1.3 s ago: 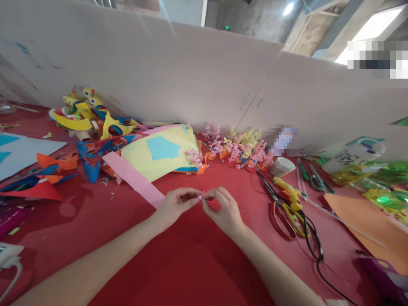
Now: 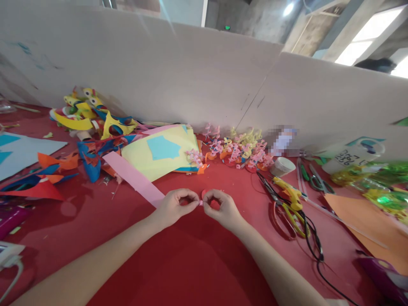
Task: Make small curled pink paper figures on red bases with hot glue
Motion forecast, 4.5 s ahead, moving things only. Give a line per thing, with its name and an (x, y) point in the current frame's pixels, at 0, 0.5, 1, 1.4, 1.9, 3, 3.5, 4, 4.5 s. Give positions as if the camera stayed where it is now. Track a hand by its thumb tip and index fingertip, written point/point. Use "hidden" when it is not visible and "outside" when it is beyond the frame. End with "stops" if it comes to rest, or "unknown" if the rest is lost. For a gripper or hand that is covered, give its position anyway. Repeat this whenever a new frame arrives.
small curled pink paper piece: (201, 202) (199, 197) (200, 197) (199, 197) (199, 197) (200, 195) (197, 194) (203, 198) (202, 199)
yellow hot glue gun: (289, 190) (289, 190) (289, 190) (289, 190) (289, 190) (289, 190) (289, 190) (275, 192) (258, 194)
left hand: (198, 203)/(199, 205) (199, 199)/(198, 195) (199, 200)/(200, 197) (199, 200)/(199, 196) (198, 199)/(199, 197) (198, 199)/(200, 195) (198, 197)/(198, 195) (201, 199)/(204, 198) (196, 203)/(204, 198)
right hand: (206, 205)/(205, 206) (206, 197)/(202, 196) (204, 198)/(202, 197) (202, 199)/(201, 197) (202, 199)/(203, 197) (203, 198)/(203, 194) (233, 184)/(231, 183) unknown

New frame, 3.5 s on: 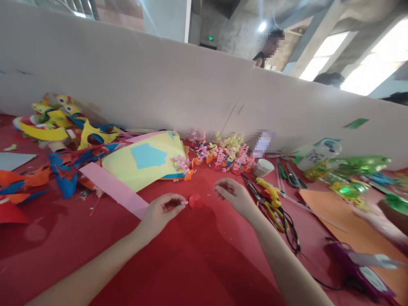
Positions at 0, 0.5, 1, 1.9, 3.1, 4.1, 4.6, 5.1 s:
yellow hot glue gun: (270, 190) (256, 193) (239, 198) (221, 210) (221, 209) (272, 187) (269, 189) (266, 191)

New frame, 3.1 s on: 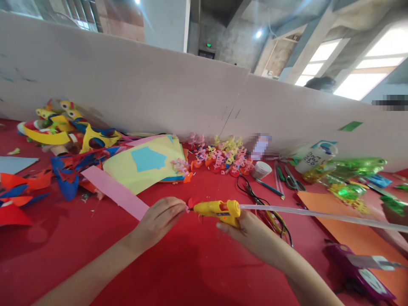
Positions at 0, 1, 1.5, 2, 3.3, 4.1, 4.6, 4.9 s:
yellow hot glue gun: (218, 210) (269, 190) (267, 191) (263, 193) stops
right hand: (217, 225)/(220, 225) (263, 188)/(264, 199) (248, 184)/(250, 191) (190, 211)/(191, 209) (190, 213)/(191, 214) (189, 215)/(192, 215) (191, 212)/(190, 212) (193, 214)/(189, 216)

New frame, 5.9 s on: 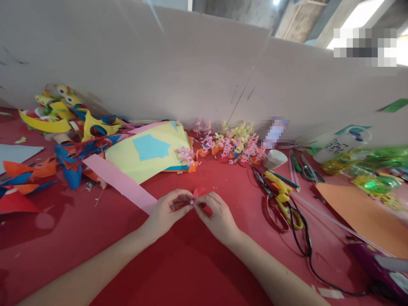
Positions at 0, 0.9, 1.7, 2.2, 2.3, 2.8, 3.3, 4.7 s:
left hand: (191, 205)/(193, 198) (193, 208)/(196, 203) (191, 201)/(194, 203) (193, 204)/(194, 209) (193, 205)/(194, 210) (192, 206)/(193, 205) (191, 205)/(193, 205) (186, 196)/(185, 198)

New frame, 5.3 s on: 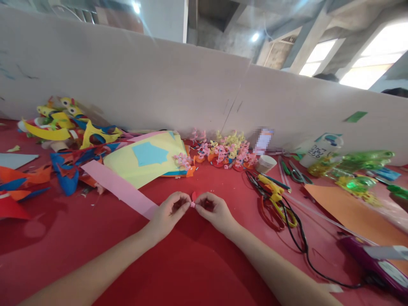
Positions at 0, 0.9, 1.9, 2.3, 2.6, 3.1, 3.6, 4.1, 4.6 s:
small curled pink paper piece: (193, 205) (192, 207) (233, 179) stops
light blue paper square: (147, 155) (147, 155) (147, 155) (143, 152) (148, 142) (191, 191) (178, 199) stops
left hand: (190, 203)/(190, 206) (192, 206)/(189, 207) (150, 157)/(148, 153) (142, 152)/(135, 148) (151, 152)/(140, 138) (188, 197)/(180, 182) (187, 199)/(189, 199) (193, 205)/(193, 205) (192, 202)/(193, 201)
right hand: (196, 206)/(197, 206) (197, 208)/(191, 211) (238, 177)/(241, 176) (213, 193)/(210, 193) (211, 188)/(210, 190) (200, 197)/(200, 201) (201, 196)/(200, 201) (199, 198)/(201, 201) (202, 195)/(200, 199)

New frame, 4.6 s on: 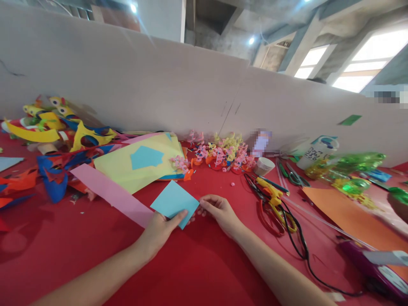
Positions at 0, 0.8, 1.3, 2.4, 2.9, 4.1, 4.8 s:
light blue paper square: (175, 204) (177, 205) (176, 204) (177, 199) (178, 200) (182, 194) (180, 202)
left hand: (190, 210)/(191, 207) (191, 212)/(193, 210) (190, 213)/(193, 212) (187, 208)/(190, 213) (190, 210)/(193, 212) (187, 212)/(191, 216) (189, 217)/(194, 220)
right hand: (201, 201)/(198, 205) (198, 205)/(199, 209) (197, 205)/(200, 208) (196, 208)/(199, 210) stops

